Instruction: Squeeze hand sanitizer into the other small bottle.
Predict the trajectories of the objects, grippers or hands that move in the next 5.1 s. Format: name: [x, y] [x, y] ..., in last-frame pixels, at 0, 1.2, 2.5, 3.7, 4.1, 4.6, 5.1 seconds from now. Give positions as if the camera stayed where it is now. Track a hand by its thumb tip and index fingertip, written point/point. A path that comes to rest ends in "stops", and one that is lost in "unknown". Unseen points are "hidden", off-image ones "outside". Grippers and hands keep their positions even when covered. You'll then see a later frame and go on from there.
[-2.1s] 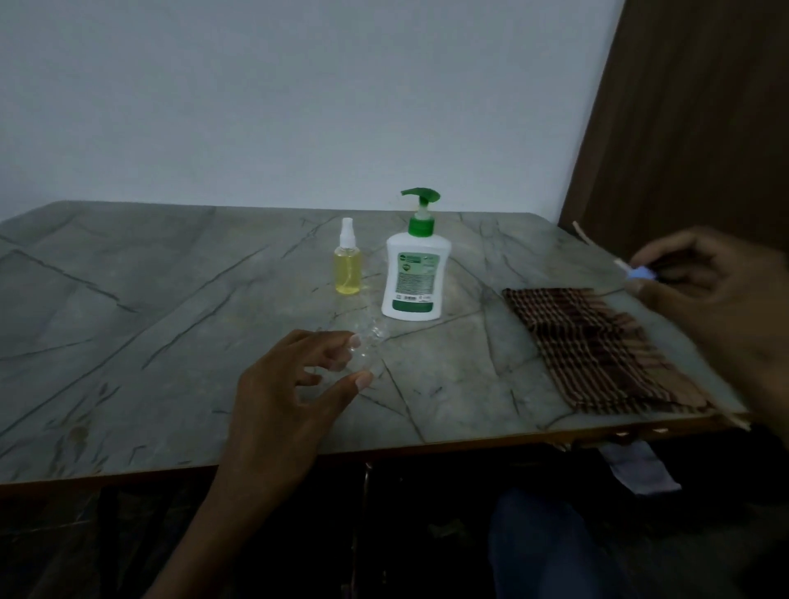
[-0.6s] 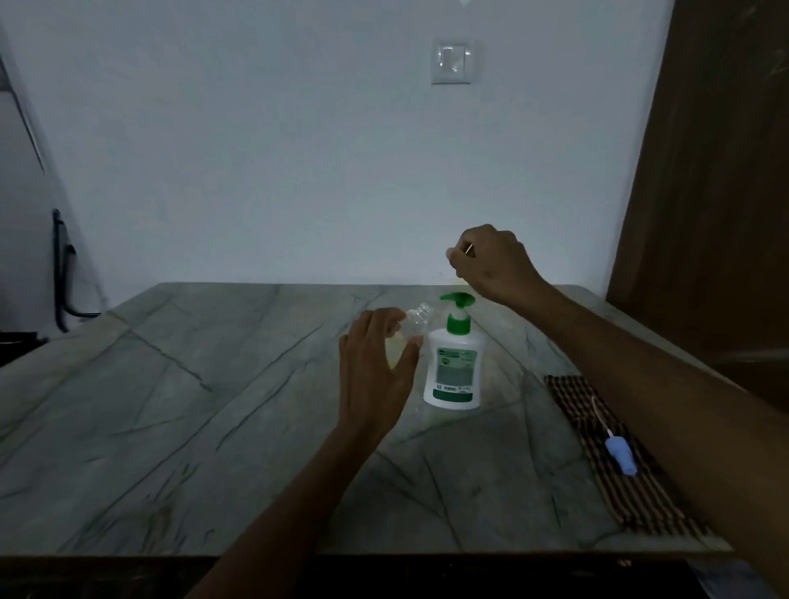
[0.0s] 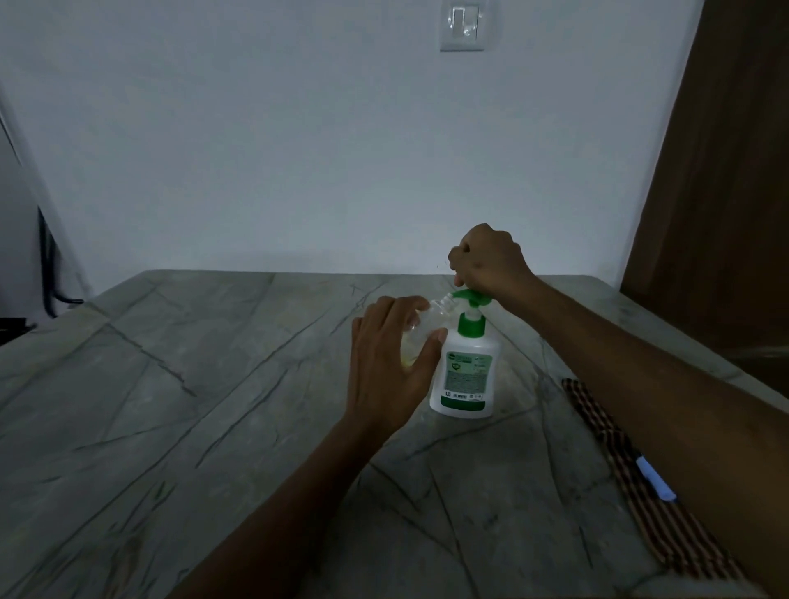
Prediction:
left hand: [437, 331]/[423, 312] [413, 330]/[416, 294] [418, 332]/[417, 315] stops
right hand: [459, 255]/[464, 268] [453, 280]/[467, 283] [450, 274]/[462, 279] [453, 276]/[460, 282] [450, 276]/[457, 283] [449, 272]/[457, 278] [449, 271]/[456, 273]

